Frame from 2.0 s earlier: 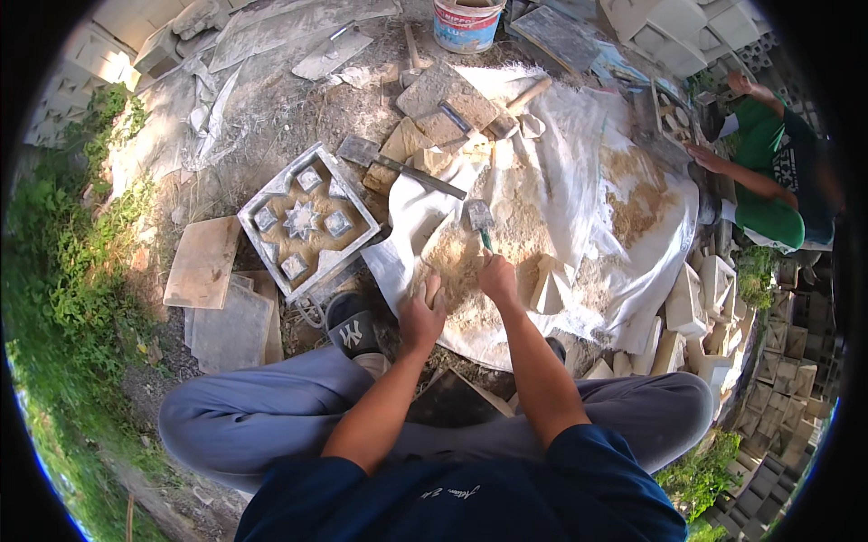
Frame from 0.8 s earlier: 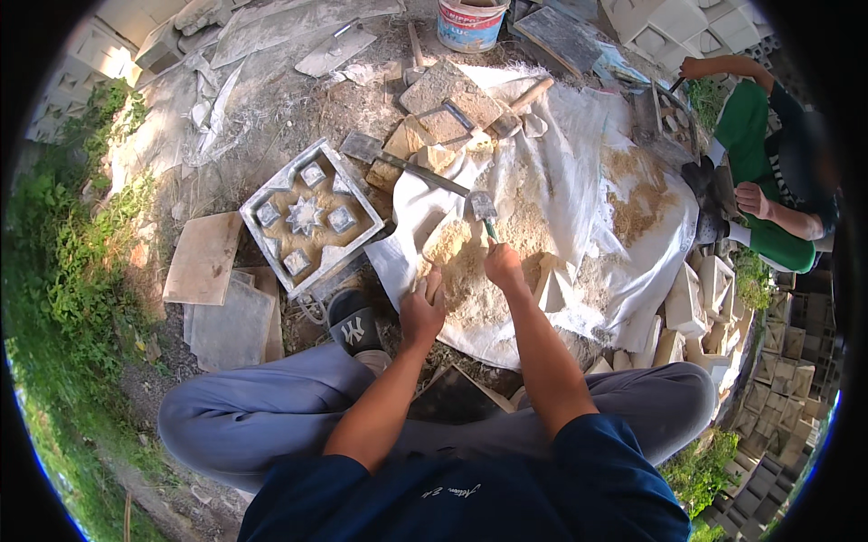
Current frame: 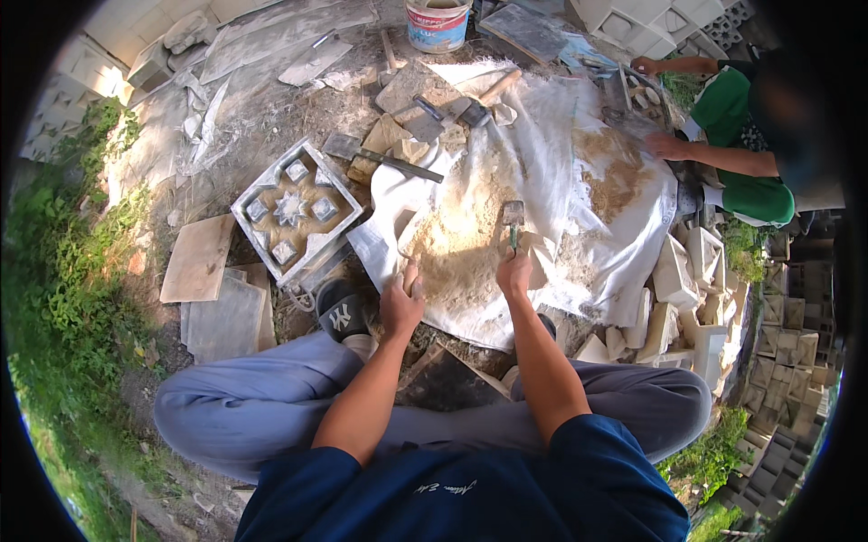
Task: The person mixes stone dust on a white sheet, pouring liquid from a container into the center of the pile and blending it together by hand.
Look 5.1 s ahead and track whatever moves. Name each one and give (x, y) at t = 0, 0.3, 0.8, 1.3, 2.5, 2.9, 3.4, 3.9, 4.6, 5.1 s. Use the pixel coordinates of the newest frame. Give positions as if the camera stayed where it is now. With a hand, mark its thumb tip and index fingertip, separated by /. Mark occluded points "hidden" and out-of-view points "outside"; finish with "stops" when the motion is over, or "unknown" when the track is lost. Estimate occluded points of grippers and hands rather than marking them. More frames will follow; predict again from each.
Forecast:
green-handled hammer: (513, 225) (489, 237) (486, 257) (484, 249) (500, 259) (500, 271) (494, 265) (445, 306) (465, 248) (459, 255)
wooden-handled metal trowel: (410, 244) (416, 245) (428, 243) (427, 241) (429, 242) (434, 240) (415, 241) (405, 250) stops
left hand: (420, 278)/(407, 275) (428, 280)/(416, 278) (437, 280)/(424, 281) (435, 281)/(422, 282) (439, 279)/(427, 279) (442, 279)/(430, 281) (426, 280)/(415, 281) (414, 285)/(400, 277) (414, 289)/(399, 286) (420, 291)/(407, 288)
right hand: (509, 248)/(510, 258) (492, 261)/(494, 274) (484, 276)/(483, 295) (485, 267)/(490, 290) (497, 278)/(489, 301) (498, 286)/(490, 311) (500, 281)/(503, 301) (469, 314)/(484, 319) (484, 267)/(497, 281) (473, 273)/(484, 286)

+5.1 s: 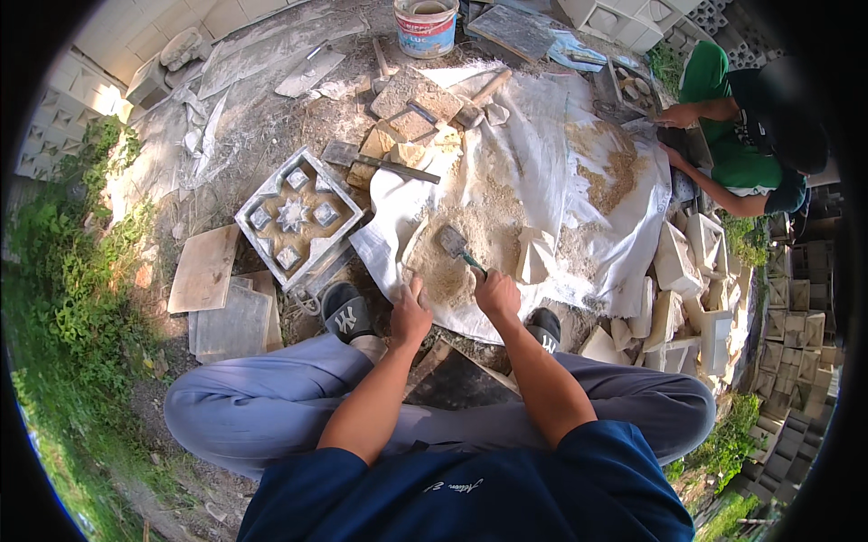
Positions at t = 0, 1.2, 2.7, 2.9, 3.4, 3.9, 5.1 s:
green-handled hammer: (461, 252) (446, 243) (498, 231) (498, 231) (498, 231) (502, 249) (502, 239)
wooden-handled metal trowel: (410, 255) (397, 261) (499, 252) (508, 250) (523, 261) (521, 236) (521, 236)
left hand: (425, 291)/(412, 289) (423, 298)/(409, 295) (379, 281)/(368, 289) (398, 277)/(386, 282) (397, 252)/(388, 246) (377, 272)/(362, 280) (414, 260)/(395, 263)
right hand: (476, 270)/(488, 284) (463, 263)/(471, 284) (482, 256)/(478, 257) (496, 252)/(496, 257) (503, 267)/(500, 258) (518, 268)/(521, 265) (492, 263)/(494, 274)

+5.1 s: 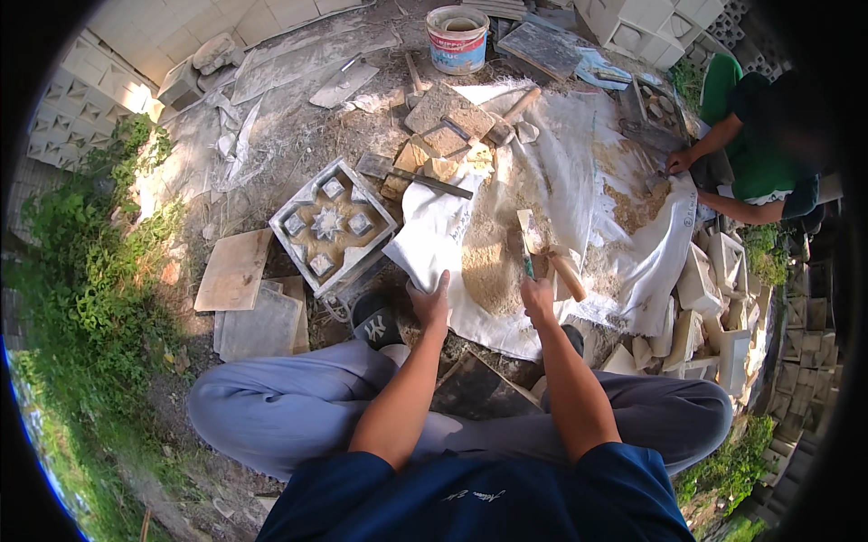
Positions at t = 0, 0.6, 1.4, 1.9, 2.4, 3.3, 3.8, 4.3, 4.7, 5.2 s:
green-handled hammer: (526, 253) (514, 275) (517, 219) (533, 214) stops
wooden-handled metal trowel: (545, 247) (545, 247) (545, 247) (545, 247) (534, 252) (485, 283) (485, 280) (489, 280) (486, 278) (482, 287)
left hand: (440, 273)/(421, 276) (429, 280)/(432, 284) (415, 272)/(407, 269) (407, 277)/(399, 276) (425, 284)/(416, 288) (426, 288)/(417, 288) (421, 289)/(417, 290) (419, 290)/(418, 293) stops
right hand: (516, 278)/(518, 288) (515, 285)/(505, 306) (520, 230)/(529, 236) (548, 241)/(557, 237) (546, 289)/(540, 277) (509, 314)/(510, 291) (508, 310)/(508, 285) (508, 313)/(508, 290) (508, 311)/(509, 288) (505, 319)/(505, 295)

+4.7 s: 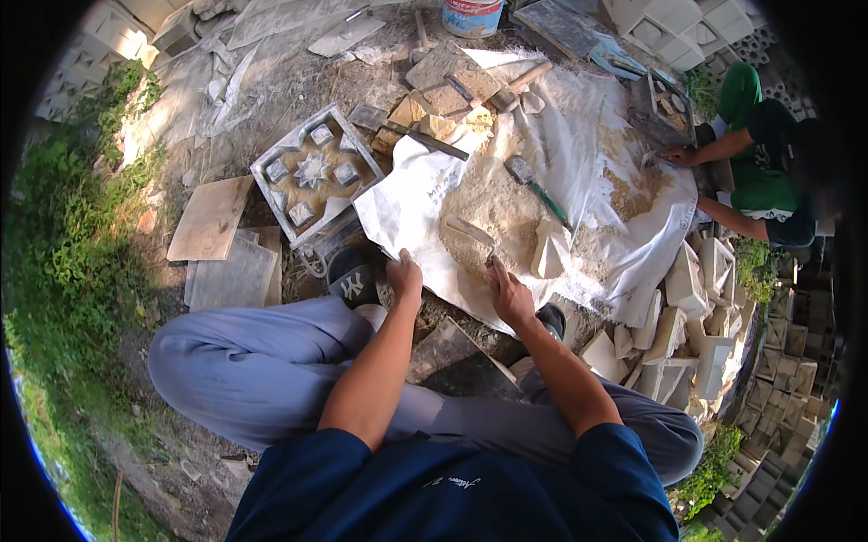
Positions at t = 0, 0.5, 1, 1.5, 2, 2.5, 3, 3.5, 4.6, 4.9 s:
wooden-handled metal trowel: (479, 243) (473, 251) (474, 267) (467, 276) (472, 273) (470, 263) (472, 258) (482, 228) (495, 190) (488, 204)
right hand: (494, 282)/(497, 258) (490, 290)/(492, 265) (494, 299)/(496, 272) (490, 311)/(491, 281) (489, 306)/(493, 277) (489, 302)/(492, 273) (489, 293)/(493, 266) (495, 267)/(503, 239) (502, 230)/(509, 208) (499, 247)/(503, 225)

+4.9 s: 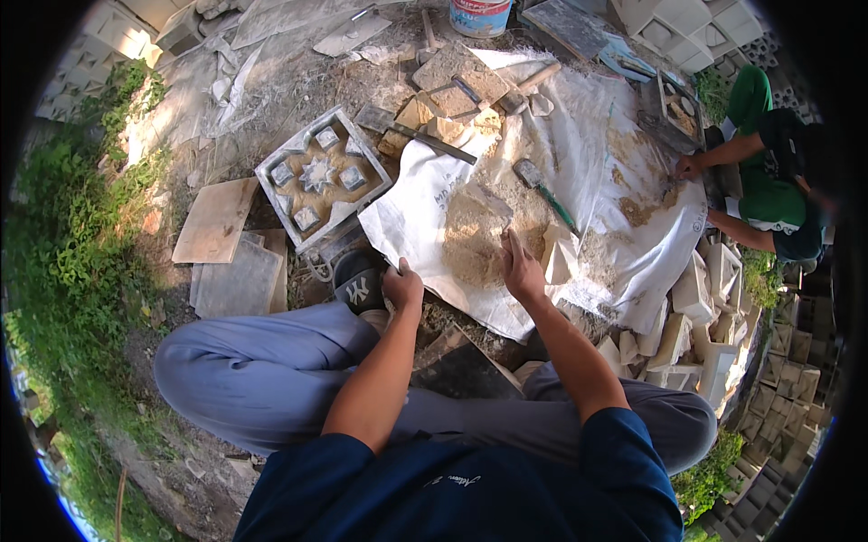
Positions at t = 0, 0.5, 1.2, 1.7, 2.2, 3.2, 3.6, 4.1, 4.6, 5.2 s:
wooden-handled metal trowel: (495, 210) (490, 232) (477, 265) (485, 275) (481, 264) (481, 205) (492, 206) (512, 211) (500, 218) (503, 215)
left hand: (402, 258)/(404, 270) (403, 259)/(406, 272) (401, 257)/(404, 271) (403, 259)/(408, 272) (400, 258)/(404, 273) (399, 244)/(396, 249) (398, 246)/(397, 256) stops
right hand: (505, 252)/(510, 230) (503, 271)/(507, 249) (499, 298)/(500, 276) (511, 309)/(513, 294) (502, 293)/(509, 289) (497, 238)/(506, 234) (495, 240)/(507, 239) (514, 244)/(526, 241) (508, 262)/(516, 259) (510, 255)/(521, 252)

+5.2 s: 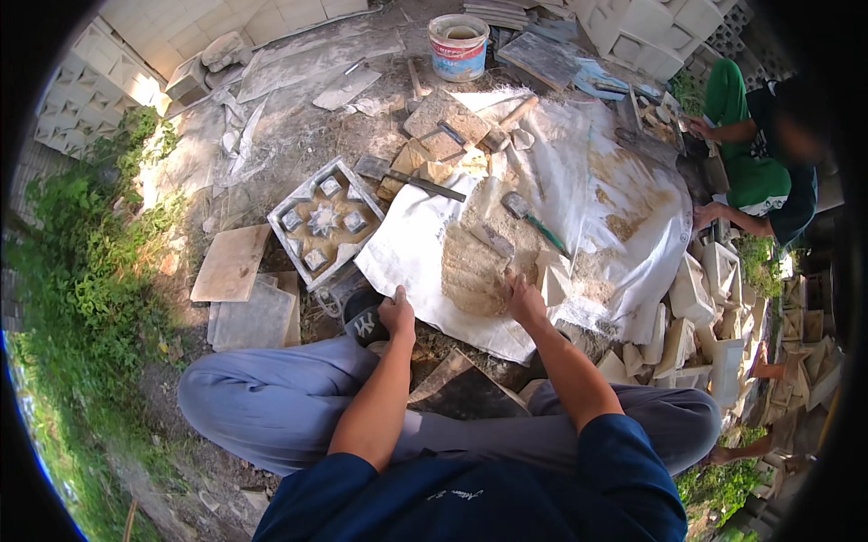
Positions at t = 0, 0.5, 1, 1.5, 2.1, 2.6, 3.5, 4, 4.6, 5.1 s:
wooden-handled metal trowel: (496, 248) (497, 243) (488, 256) (470, 254) (493, 270) (505, 280) (504, 279) (493, 288) (508, 265) (527, 238)
left hand: (398, 287)/(401, 298) (398, 286)/(401, 298) (399, 287)/(402, 296) (399, 287)/(401, 295) (400, 287)/(401, 294) (401, 287)/(405, 300) (400, 287)/(403, 298) (426, 302)/(421, 305) (424, 282)/(421, 279) (410, 296)/(405, 296)
right hand: (506, 284)/(517, 281) (503, 281)/(515, 274) (498, 287)/(509, 279) (487, 292)/(499, 281) (502, 307)/(511, 299) (512, 318)/(522, 314) (509, 320)/(523, 317) (502, 325)/(516, 318) (514, 305)/(527, 306) (526, 271)/(530, 268)

